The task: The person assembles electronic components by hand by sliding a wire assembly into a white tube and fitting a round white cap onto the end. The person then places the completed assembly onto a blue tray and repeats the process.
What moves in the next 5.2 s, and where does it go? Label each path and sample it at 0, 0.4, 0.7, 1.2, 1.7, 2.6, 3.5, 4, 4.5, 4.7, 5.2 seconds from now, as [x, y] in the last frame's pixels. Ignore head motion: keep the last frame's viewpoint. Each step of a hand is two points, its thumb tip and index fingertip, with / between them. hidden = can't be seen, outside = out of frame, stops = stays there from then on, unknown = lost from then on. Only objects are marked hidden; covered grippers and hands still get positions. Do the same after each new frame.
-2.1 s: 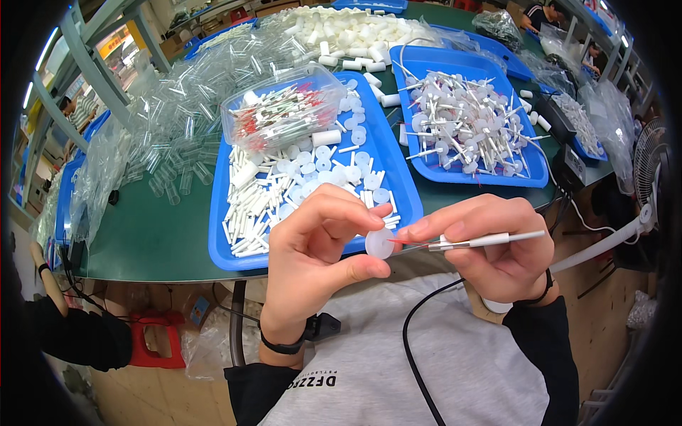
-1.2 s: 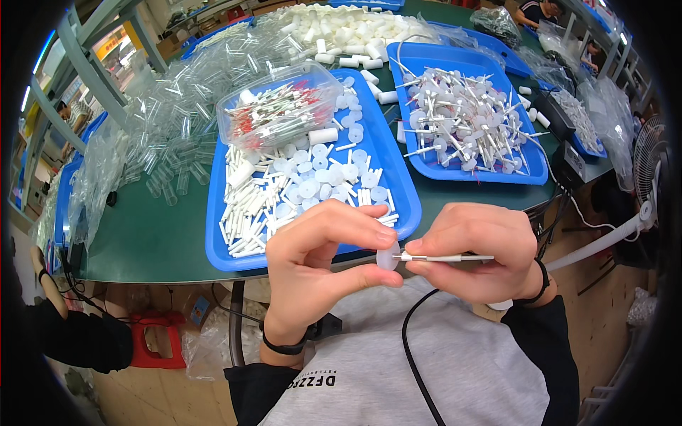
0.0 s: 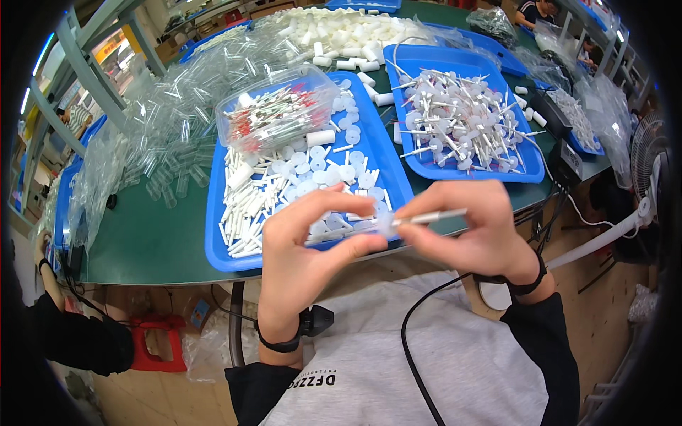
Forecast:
wire assembly with red leads: hidden hidden hidden hidden hidden [374, 190] [399, 190] [374, 213] [376, 214] [376, 211] [461, 161]
small white tube: hidden hidden hidden hidden hidden [332, 198] [361, 218] [360, 223] [356, 226] [358, 223] [456, 182]
left hand: [378, 236]/[366, 209] [349, 211]/[345, 191] [349, 218]/[351, 201] [353, 216]/[352, 210] [353, 206]/[351, 199] [326, 207]/[327, 193] [361, 228]/[354, 215] [355, 232]/[352, 220] [362, 230]/[359, 219] [366, 225]/[346, 207] [372, 199]/[370, 185]
right hand: [409, 229]/[404, 219] [465, 132]/[467, 100] [402, 164]/[405, 146] [290, 97]/[293, 94] [297, 97]/[292, 95] [400, 200]/[371, 179] [407, 196]/[405, 163] [389, 219]/[365, 187] [385, 226]/[381, 203] [386, 219]/[386, 197] [465, 151]/[456, 134]

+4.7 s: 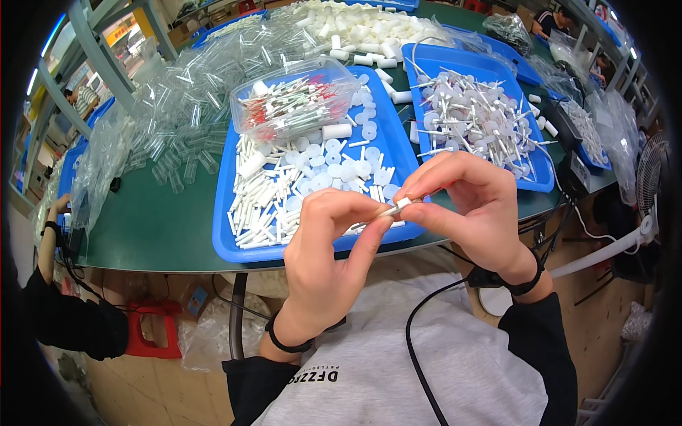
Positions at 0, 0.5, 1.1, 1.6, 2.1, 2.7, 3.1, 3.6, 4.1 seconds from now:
wire assembly with red leads: [396, 208] [481, 165] [458, 185] [424, 209] [423, 203] [426, 210] [427, 214] [433, 234] [415, 243]
small white tube: [375, 218] [474, 185] [480, 192] hidden hidden hidden hidden hidden hidden
round white cap: hidden hidden hidden [393, 199] [400, 205] [392, 201] [387, 208] [406, 232] [403, 242]
left hand: [382, 221]/[365, 201] [388, 196]/[386, 182] [389, 199]/[390, 175] [400, 216]/[389, 183] [404, 222]/[405, 190] [390, 218]/[384, 187] [388, 227]/[381, 192] [408, 252]/[403, 217] [406, 264]/[399, 233]
right hand: [405, 217]/[407, 194] [485, 155]/[478, 137] [452, 192]/[440, 176] [440, 223]/[432, 205] [446, 214]/[440, 194] [438, 232]/[427, 206] [448, 225]/[443, 202] [428, 240]/[430, 221] [420, 249]/[425, 240]

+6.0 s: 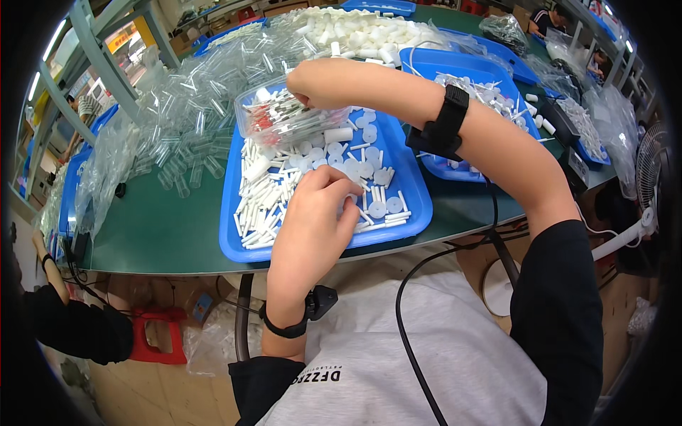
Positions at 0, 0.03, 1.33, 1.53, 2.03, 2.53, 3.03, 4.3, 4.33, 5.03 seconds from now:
wire assembly with red leads: hidden hidden [460, 186] [460, 199] [461, 213] [433, 225] [445, 223] [455, 227] [455, 226] [433, 207]
round white cap: hidden hidden [370, 196] [374, 193] [399, 221] [411, 226] [406, 227] [403, 226] [403, 225] [396, 206]
left hand: [345, 203]/[355, 194] [346, 204]/[355, 194] [365, 201]/[371, 184] [365, 204]/[378, 176] [391, 240]/[401, 198] [407, 247]/[408, 207] [406, 247]/[404, 208] [396, 241]/[406, 202] [396, 240]/[406, 201] [396, 221]/[390, 176]
right hand: [314, 102]/[309, 100] [315, 101]/[310, 99] [452, 201]/[452, 182] [447, 214]/[449, 189] [441, 226]/[444, 201] [430, 239]/[430, 211] [441, 238]/[443, 213] [451, 233]/[455, 226] [451, 234]/[455, 225] [456, 226]/[446, 194]

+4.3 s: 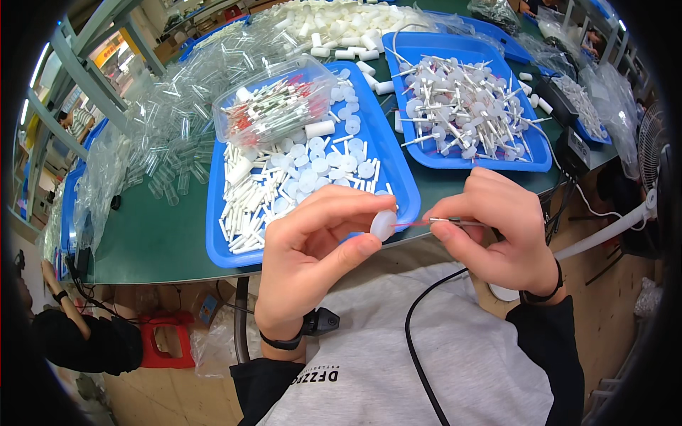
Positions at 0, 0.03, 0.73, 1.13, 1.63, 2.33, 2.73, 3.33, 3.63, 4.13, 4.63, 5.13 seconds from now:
wire assembly with red leads: [443, 222] [443, 221] [418, 201] [410, 208] [411, 232] [444, 201] [463, 183] [463, 178] [443, 200] [447, 205] [439, 209] [414, 231]
round white cap: [384, 225] [384, 224] [377, 202] [380, 205] [398, 232] [408, 278] [455, 153] [468, 142] [469, 178] [475, 191] [465, 195] [438, 222]
small white tube: hidden hidden hidden hidden hidden hidden hidden hidden [372, 233] [377, 244] [378, 241] [395, 239]
left hand: [377, 241]/[386, 198] [377, 239]/[385, 197] [378, 218]/[368, 170] [381, 223]/[372, 184] [399, 253]/[393, 219] [406, 302]/[398, 256] [352, 202]/[352, 186] [356, 202]/[351, 198] [366, 234]/[363, 224] [372, 244]/[372, 234] [371, 247]/[373, 233] [385, 247]/[391, 232]
right hand: [439, 229]/[442, 222] [439, 229]/[443, 220] [446, 219]/[431, 187] [441, 226]/[425, 193] [430, 245]/[423, 221] [429, 279]/[414, 277] [469, 166]/[444, 167] [470, 169]/[454, 159] [450, 209]/[448, 184] [447, 222]/[445, 191] [440, 226]/[435, 201] [416, 245]/[415, 224]

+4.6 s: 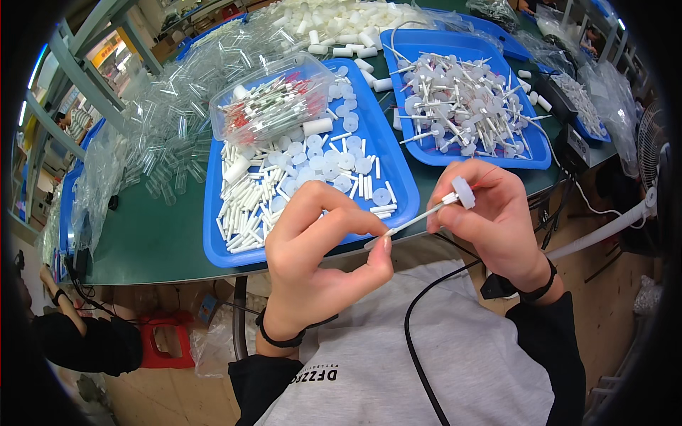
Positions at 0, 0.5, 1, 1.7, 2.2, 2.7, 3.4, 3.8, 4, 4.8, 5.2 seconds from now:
wire assembly with red leads: [437, 207] [412, 229] [411, 222] [492, 65] hidden hidden hidden hidden hidden hidden hidden
round white cap: [464, 193] [436, 221] [435, 215] [478, 52] hidden hidden hidden hidden hidden hidden hidden
small white tube: [376, 240] [393, 238] [395, 226] [500, 75] hidden hidden hidden hidden hidden hidden hidden
wire assembly with red leads: hidden hidden hidden hidden hidden hidden hidden [340, 124] [424, 220] [436, 180] [433, 180]
small white tube: hidden hidden hidden hidden hidden hidden hidden [351, 181] [358, 202] [384, 220] [385, 221]
left hand: [369, 245]/[371, 232] [383, 246]/[389, 231] [387, 235]/[386, 220] [370, 195]/[358, 176] [372, 189]/[367, 179] [372, 190]/[373, 180] [364, 169]/[366, 158] [352, 191]/[347, 175] [358, 213]/[354, 193] [373, 228]/[376, 213] [370, 230]/[373, 216]
right hand: [438, 224]/[433, 199] [414, 244]/[413, 223] [417, 236]/[410, 213] [489, 60]/[486, 63] [344, 104]/[355, 93] [284, 88]/[275, 91] [266, 63]/[263, 59] [383, 138]/[356, 145] [448, 224]/[421, 234] [445, 181]/[416, 173] [440, 184]/[411, 178]

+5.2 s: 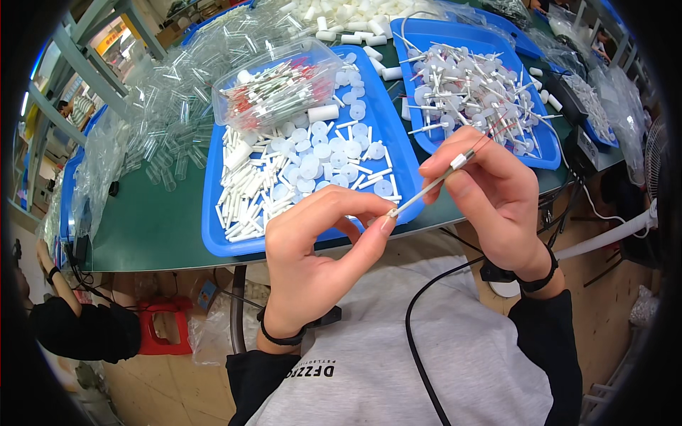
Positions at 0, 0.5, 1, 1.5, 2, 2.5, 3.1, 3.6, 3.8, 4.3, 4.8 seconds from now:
wire assembly with red leads: [445, 174] [441, 176] [409, 200] [401, 198] [455, 144] [443, 152] [425, 179] [428, 183] [420, 189] stops
small white tube: [392, 214] [393, 212] [387, 212] [385, 209] [443, 163] hidden hidden hidden hidden hidden hidden
round white cap: hidden hidden hidden hidden hidden [352, 155] [364, 168] [365, 167] [364, 164] [368, 169] [369, 167]
left hand: [376, 223]/[380, 208] [386, 219]/[389, 205] [386, 215]/[386, 204] [388, 210]/[368, 184] [382, 194]/[382, 181] [358, 167]/[357, 148] [349, 175]/[363, 142] [352, 176]/[367, 143] [353, 170]/[368, 138] [358, 174]/[375, 150] [361, 175]/[373, 150]
right hand: [453, 178]/[423, 170] [447, 179]/[421, 165] [415, 211]/[410, 193] [407, 204]/[404, 196] [463, 140]/[450, 133] [445, 165]/[447, 157] [428, 188]/[424, 178] [426, 193]/[433, 182] [422, 195]/[421, 179] [424, 198]/[431, 182] [423, 196]/[424, 177]

